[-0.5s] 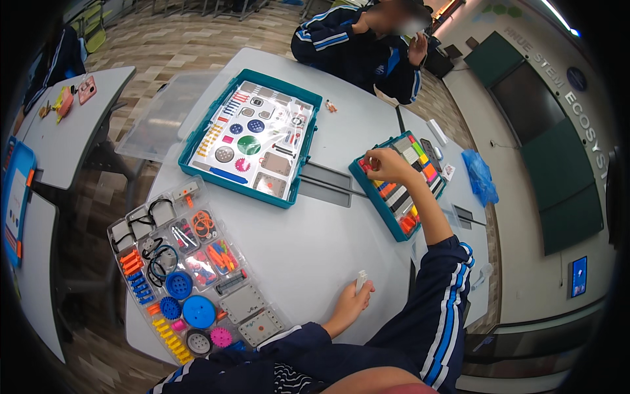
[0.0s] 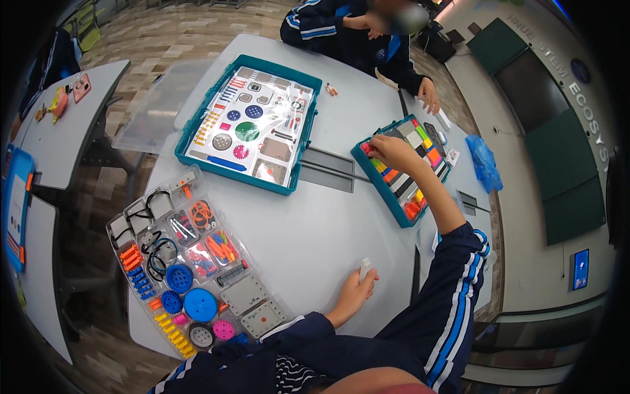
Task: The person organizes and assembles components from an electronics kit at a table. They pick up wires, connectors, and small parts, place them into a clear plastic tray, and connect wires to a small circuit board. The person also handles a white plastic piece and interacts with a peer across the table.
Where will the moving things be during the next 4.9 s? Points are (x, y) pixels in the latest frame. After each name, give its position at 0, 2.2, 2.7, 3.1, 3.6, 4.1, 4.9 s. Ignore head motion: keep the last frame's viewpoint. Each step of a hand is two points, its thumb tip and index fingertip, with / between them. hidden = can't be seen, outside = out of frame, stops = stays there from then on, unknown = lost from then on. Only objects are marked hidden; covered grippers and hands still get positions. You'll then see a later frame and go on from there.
right hand: (371, 153)/(374, 146) (383, 161)/(375, 149) (389, 153)/(381, 150) (373, 153)/(380, 153) (372, 157)/(379, 152) (381, 150)/(379, 141) (379, 150)/(377, 145)

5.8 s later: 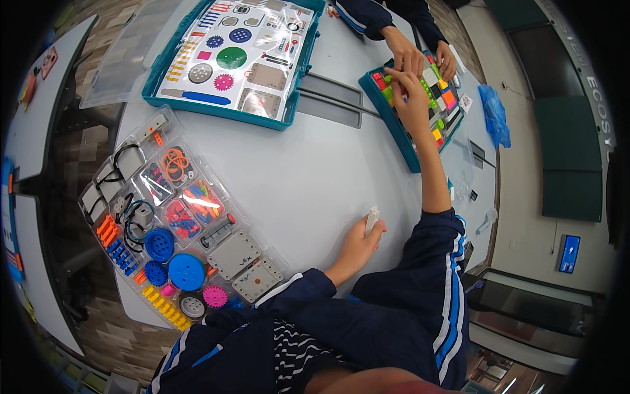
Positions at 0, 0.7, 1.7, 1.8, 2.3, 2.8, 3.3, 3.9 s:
white plastic beam pieces: (372, 219) (373, 219) (372, 220) (370, 219) (366, 217) (363, 226) (418, 213) (410, 197)
teal case of colorful building blocks: (415, 108) (415, 108) (415, 108) (415, 108) (420, 112) (419, 132) (432, 155) (432, 155)
left hand: (382, 222)/(383, 231) (382, 223)/(383, 231) (382, 221)/(383, 231) (381, 220)/(382, 231) (376, 218)/(376, 228) (371, 215)/(375, 219) (421, 198)/(428, 199) (422, 201)/(416, 185)
right hand: (395, 84)/(388, 72) (384, 82)/(390, 64) (386, 89)/(387, 80) (387, 99)/(390, 88) (412, 164)/(422, 163) (412, 195)/(420, 194) (430, 214)/(431, 212) (402, 218)/(409, 203)

